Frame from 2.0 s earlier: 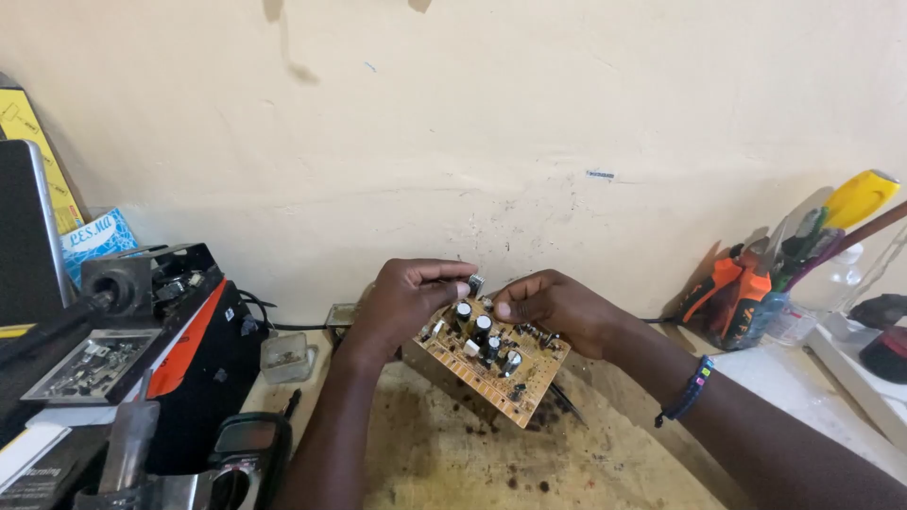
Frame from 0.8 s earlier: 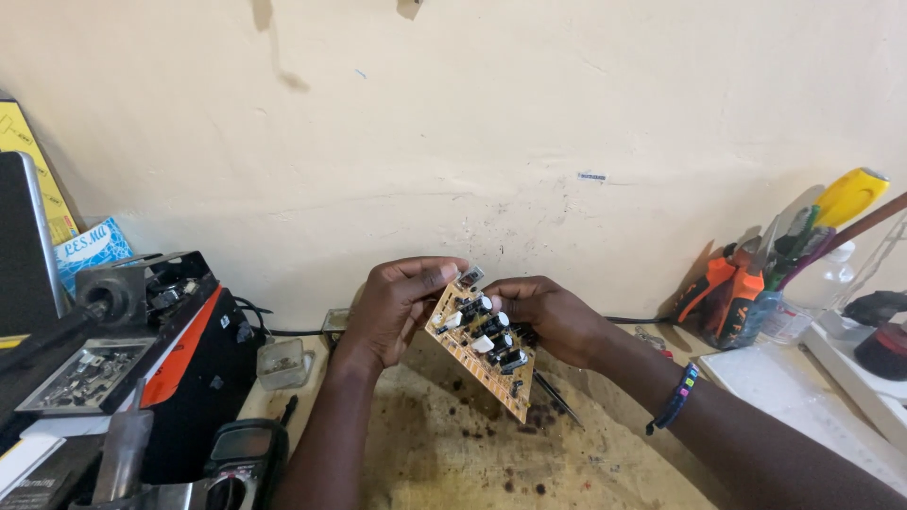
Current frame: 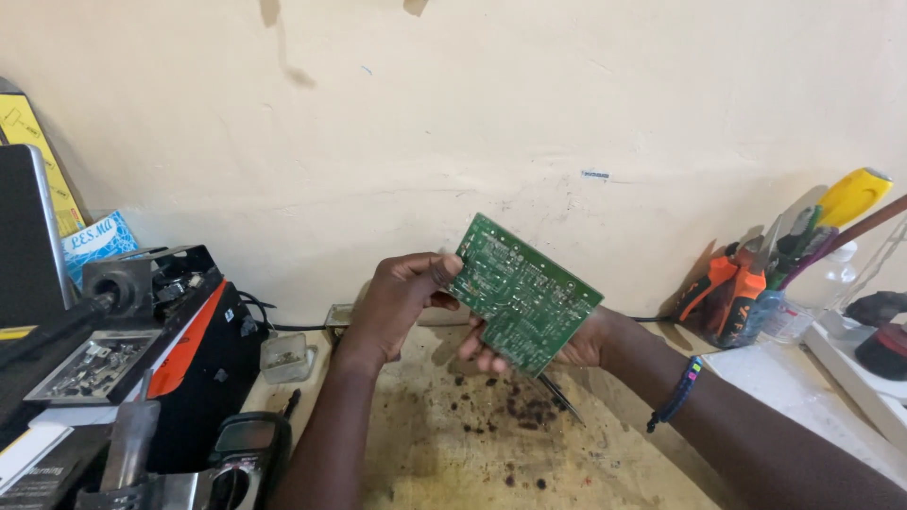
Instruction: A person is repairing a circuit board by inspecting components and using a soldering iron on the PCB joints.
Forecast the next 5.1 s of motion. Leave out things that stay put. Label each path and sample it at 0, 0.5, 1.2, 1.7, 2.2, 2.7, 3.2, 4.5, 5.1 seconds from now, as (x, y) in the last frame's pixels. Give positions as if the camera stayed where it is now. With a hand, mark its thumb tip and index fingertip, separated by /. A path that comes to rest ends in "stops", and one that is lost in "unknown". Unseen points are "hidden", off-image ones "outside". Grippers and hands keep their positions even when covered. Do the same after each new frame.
green and tan circuit board: (520, 293) (441, 372) (448, 394) (454, 394) (453, 383) (458, 385) (469, 346) (459, 353) (471, 345)
black corded soldering iron: (68, 319) (68, 319) (68, 319) (68, 319) (68, 319) (68, 319) (68, 319) (68, 319) (13, 347)
metal tweezers: (561, 398) (561, 398) (557, 393) (575, 365) stops
left hand: (450, 256)/(464, 264) (468, 283)/(461, 292) (481, 361)/(482, 323) (488, 373)/(490, 328) (485, 352)/(491, 336) (489, 347)/(495, 326) (477, 312)/(485, 294) (481, 293)/(488, 300) (486, 294)/(494, 296)
right hand: (513, 281)/(481, 294) (492, 310)/(482, 318) (536, 381)/(543, 367) (499, 344)/(492, 334) (503, 343)/(495, 337) (503, 345)/(497, 335) (510, 321)/(508, 308) (151, 435)/(47, 430) outside

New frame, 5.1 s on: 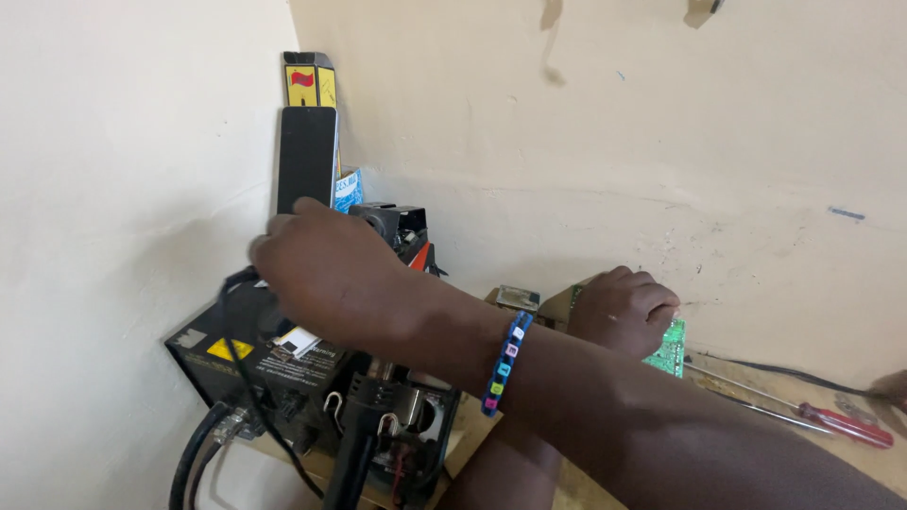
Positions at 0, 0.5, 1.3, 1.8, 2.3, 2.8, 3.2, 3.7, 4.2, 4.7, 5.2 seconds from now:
green and tan circuit board: (666, 347) (640, 340) (677, 347) (677, 347) (677, 347) (677, 347) (677, 347) (676, 339) (670, 334) (650, 332) (649, 335)
black corded soldering iron: (305, 255) (636, 106) (699, 222) (603, 257) (633, 242) (773, 269) (740, 270) (760, 290) (790, 296) (773, 283) (754, 299)
small coil of solder wire: hidden hidden (867, 400) (877, 409) (890, 390) (625, 294) (608, 288) (618, 298) (622, 303) (626, 307) (630, 312)
left hand: (670, 304)/(675, 308) (616, 293)/(610, 297) (726, 383)/(735, 388) (836, 395)/(855, 398) (861, 386)/(851, 387) (623, 298)/(629, 274) (610, 287)/(615, 288) (612, 295)/(620, 289) (699, 375)/(665, 306) (644, 321)/(622, 287) (624, 303)/(637, 302)
right hand: (303, 277)/(286, 281) (640, 102)/(637, 103) (715, 203)/(735, 184) (669, 252)/(670, 245) (700, 243)/(691, 235) (769, 231)/(774, 217) (771, 245)/(762, 257) (794, 258)/(773, 267) (845, 257)/(814, 275) (777, 278)/(802, 270) (754, 285)/(787, 286)

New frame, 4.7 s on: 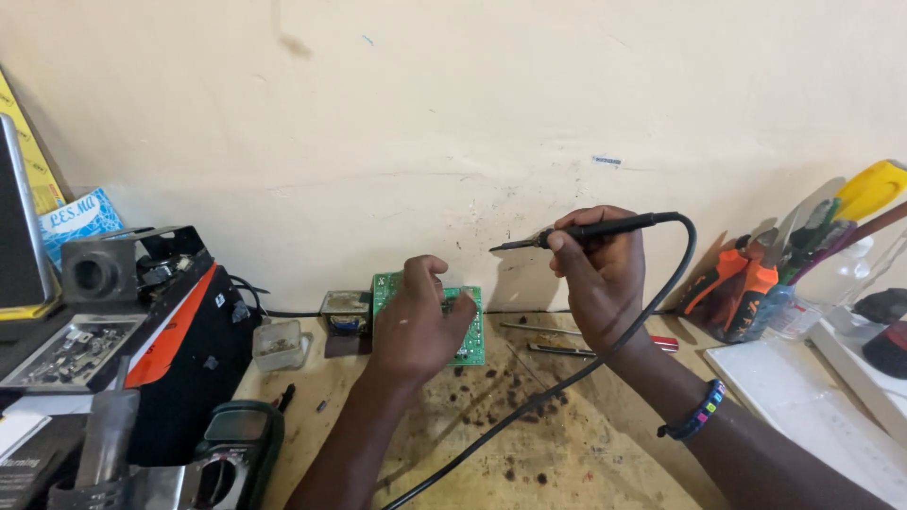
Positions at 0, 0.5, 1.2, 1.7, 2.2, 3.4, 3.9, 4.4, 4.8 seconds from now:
black corded soldering iron: (567, 237) (554, 255) (548, 262) (548, 263) (541, 255) (546, 263) stops
left hand: (460, 299)/(438, 268) (443, 284)/(457, 280) (454, 305)/(461, 295) stops
right hand: (557, 233)/(577, 222) (538, 245)/(568, 240) (532, 253)/(556, 248) (533, 250)/(549, 252) (528, 240)/(543, 241) (542, 243)/(554, 249) stops

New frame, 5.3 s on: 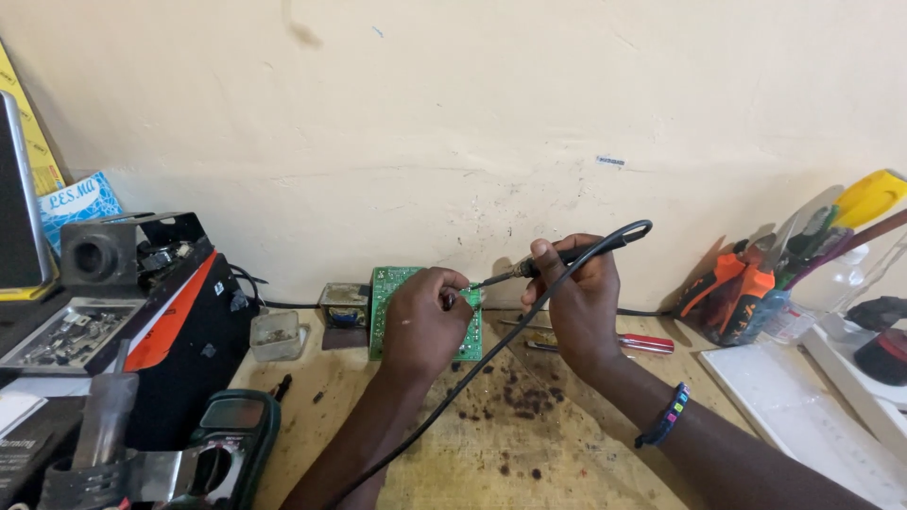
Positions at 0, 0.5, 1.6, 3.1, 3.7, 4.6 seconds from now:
black corded soldering iron: (546, 262) (543, 263) (545, 260) (519, 229) stops
right hand: (541, 244)/(554, 247) (538, 247)/(553, 250) (543, 243)/(555, 246) (501, 221)/(512, 222) stops

